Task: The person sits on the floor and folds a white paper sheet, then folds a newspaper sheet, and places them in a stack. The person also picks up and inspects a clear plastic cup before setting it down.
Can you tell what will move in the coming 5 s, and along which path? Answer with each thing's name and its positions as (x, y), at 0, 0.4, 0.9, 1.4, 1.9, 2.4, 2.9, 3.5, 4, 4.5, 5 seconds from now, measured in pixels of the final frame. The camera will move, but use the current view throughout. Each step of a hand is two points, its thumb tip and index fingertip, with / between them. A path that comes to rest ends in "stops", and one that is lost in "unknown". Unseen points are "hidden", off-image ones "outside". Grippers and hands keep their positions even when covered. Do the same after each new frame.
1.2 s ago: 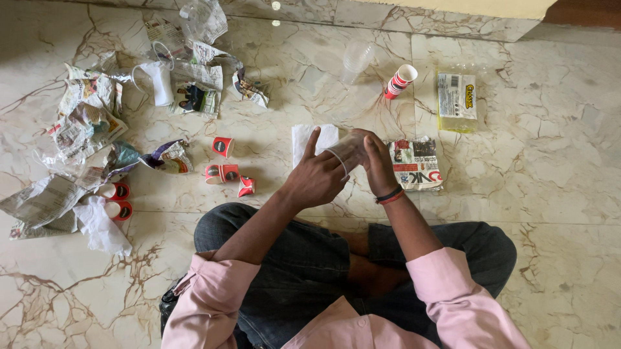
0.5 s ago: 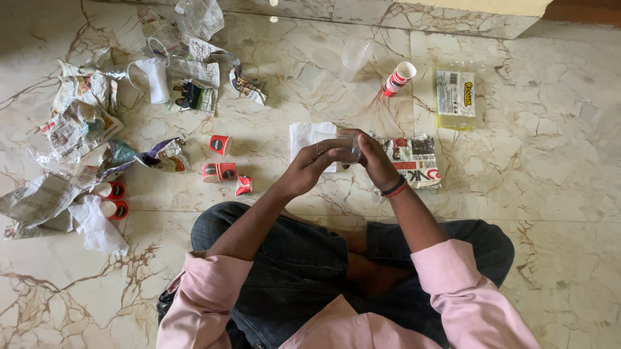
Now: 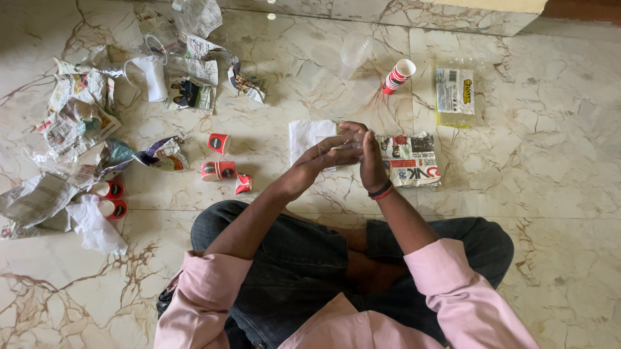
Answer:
clear plastic cup: (341, 151) (344, 153) (342, 155) (331, 140) (332, 146) (333, 146) (341, 153) (336, 151) (339, 157) (341, 156) (336, 154)
left hand: (336, 150)/(353, 137) (351, 180)/(354, 150) (345, 170)/(354, 153) (323, 143)/(338, 128) (318, 140)/(341, 140) (323, 146)/(342, 143) (346, 178)/(354, 155) (334, 157)/(347, 139) (344, 179)/(352, 158) (343, 192)/(353, 160) (322, 147)/(348, 139)
right hand: (372, 130)/(342, 125) (369, 124)/(337, 134) (366, 126)/(336, 136) (349, 155)/(349, 118) (345, 163)/(348, 123) (349, 162)/(351, 122) (363, 149)/(347, 135) (363, 146)/(346, 131) (361, 143)/(346, 133) (358, 139)/(340, 144) (356, 150)/(340, 133)

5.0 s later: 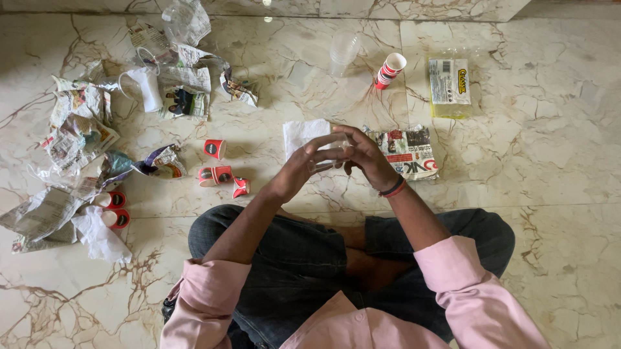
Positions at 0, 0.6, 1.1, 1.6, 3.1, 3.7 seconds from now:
clear plastic cup: (330, 152) (335, 150) (338, 154) (335, 155) (349, 160) (348, 160)
left hand: (314, 146)/(341, 136) (344, 186)/(344, 139) (345, 197)/(347, 151) (341, 174)/(341, 140) (360, 173)/(360, 150) (350, 167)/(362, 153)
right hand: (349, 147)/(334, 131) (355, 139)/(337, 136) (354, 134)/(336, 146) (349, 142)/(335, 138) (366, 144)/(350, 149) (367, 156)/(354, 138)

